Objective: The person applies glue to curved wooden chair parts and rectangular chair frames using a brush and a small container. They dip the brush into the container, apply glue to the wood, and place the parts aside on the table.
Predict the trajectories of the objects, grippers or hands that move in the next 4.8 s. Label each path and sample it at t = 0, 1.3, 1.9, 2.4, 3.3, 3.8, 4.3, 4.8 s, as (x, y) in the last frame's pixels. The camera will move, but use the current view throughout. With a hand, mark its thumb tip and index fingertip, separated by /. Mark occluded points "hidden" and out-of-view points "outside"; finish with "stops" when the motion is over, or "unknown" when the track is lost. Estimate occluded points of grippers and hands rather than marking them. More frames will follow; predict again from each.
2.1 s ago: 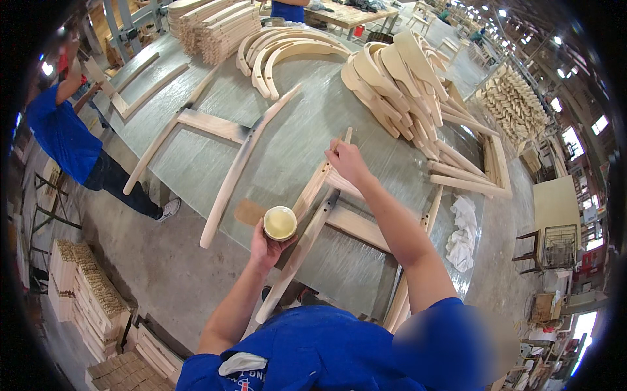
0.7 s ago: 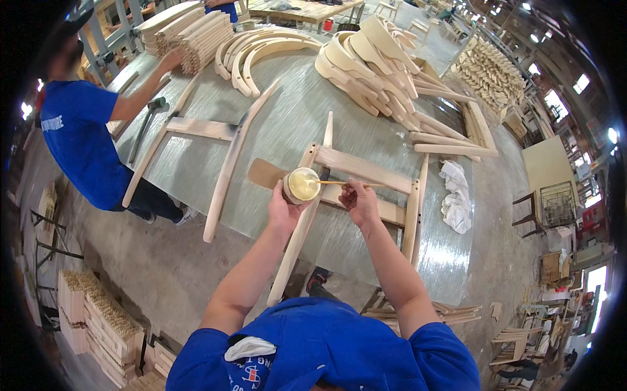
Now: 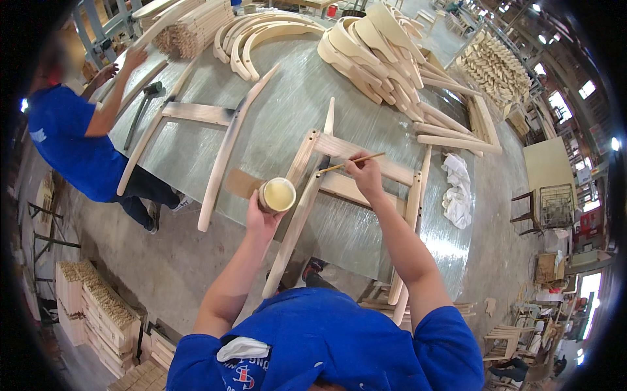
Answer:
small glue container with cardboard flap: (277, 195) (274, 212) (279, 218) (328, 194) (408, 188) (408, 179) (372, 209) (354, 226)
thin wooden glue brush: (351, 162) (335, 153) (340, 158) (387, 197) (438, 201) (439, 194) (440, 171) (439, 166)
left hand: (256, 192)/(272, 186) (252, 210)/(268, 202) (258, 214)/(274, 207) (305, 181)/(315, 178) (393, 177)/(404, 177) (394, 169)/(407, 171) (361, 198)/(374, 198) (341, 215)/(355, 217)
right hand: (347, 162)/(350, 162) (332, 153)/(337, 155) (332, 159)/(338, 163) (383, 189)/(382, 198) (445, 200)/(444, 208) (444, 193)/(443, 198) (438, 170)/(441, 172) (436, 165)/(439, 166)

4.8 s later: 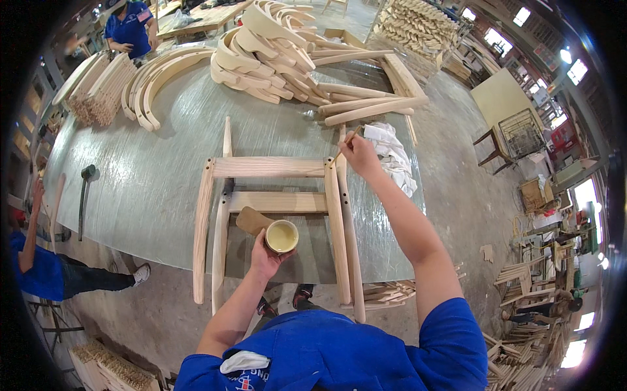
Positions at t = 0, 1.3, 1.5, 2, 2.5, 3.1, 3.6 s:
small glue container with cardboard flap: (281, 237) (282, 247) (282, 247) (303, 191) (322, 187) (338, 186) (336, 186)
thin wooden glue brush: (346, 145) (339, 140) (344, 141) (361, 168) (376, 186) (376, 192) (375, 192)
left hand: (263, 230)/(280, 227) (265, 239)/(281, 236) (265, 239)/(280, 235) (284, 183)/(296, 180) (303, 178)/(316, 175) (319, 178)/(334, 177) (317, 178)/(332, 178)
right hand: (341, 145)/(347, 144) (333, 148)/(338, 147) (336, 150)/(342, 149) (354, 166)/(357, 171) (380, 180)/(378, 185) (386, 187)/(383, 195) (384, 189)/(382, 193)

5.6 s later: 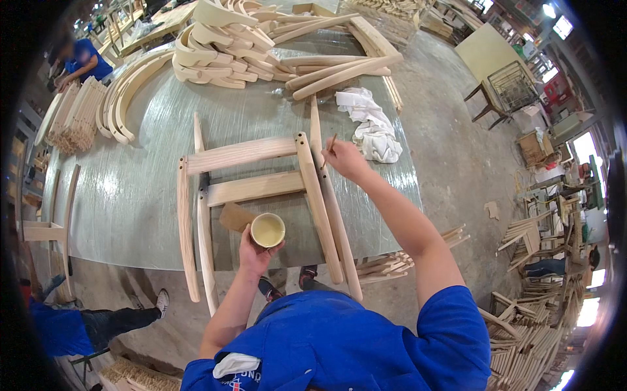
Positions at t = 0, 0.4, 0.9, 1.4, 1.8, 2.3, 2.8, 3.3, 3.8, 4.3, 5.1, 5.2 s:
small glue container with cardboard flap: (267, 231) (273, 232) (276, 225) (277, 225) (280, 225) (271, 228) (270, 229) (360, 176) (387, 167) stops
thin wooden glue brush: (329, 150) (333, 155) (356, 154) (356, 170) (361, 167) (336, 139) (338, 146) (402, 171) (405, 202) stops
rectangular wooden chair frame assembly: (256, 188) (256, 188) (256, 188) (256, 188) (256, 188) (256, 188) (256, 188) (256, 188) (256, 188) (251, 191) (103, 196) (109, 200)
left hand: (248, 226)/(263, 220) (253, 226)/(267, 220) (255, 218)/(270, 213) (256, 218)/(271, 214) (258, 218)/(272, 214) (247, 222)/(263, 217) (246, 224)/(262, 218) (343, 159)/(349, 164) (331, 167)/(329, 163) (215, 265)/(201, 257) (132, 242)/(127, 236) (181, 263)/(178, 256)
right hand: (324, 150)/(333, 152) (324, 160)/(333, 160) (353, 149)/(354, 153) (356, 166)/(359, 165) (360, 168)/(363, 165) (338, 138)/(341, 137) (338, 146)/(342, 142) (410, 184)/(407, 184) (400, 197)/(394, 192) (317, 235)/(329, 215) (168, 264)/(164, 250) (215, 290)/(209, 280)

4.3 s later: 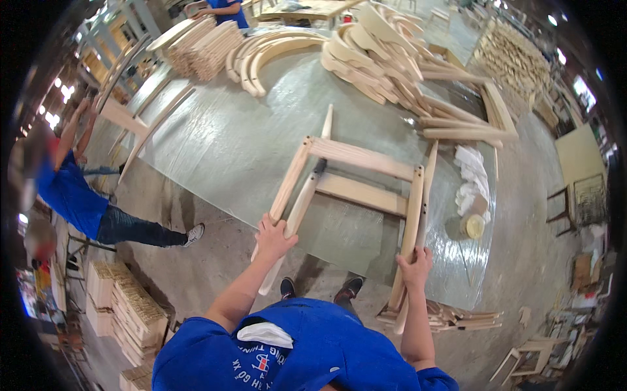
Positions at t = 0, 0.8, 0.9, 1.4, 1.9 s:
rectangular wooden chair frame assembly: (359, 195) (214, 124) (218, 132) stops
left hand: (293, 240)/(282, 226) (222, 178)/(221, 170) (263, 221)/(264, 214) (349, 314)/(355, 313) (366, 320)/(369, 317)
right hand: (397, 259)/(413, 247) (253, 215)/(255, 201) (280, 261)/(280, 250) (388, 347)/(398, 346) (442, 334)/(438, 337)

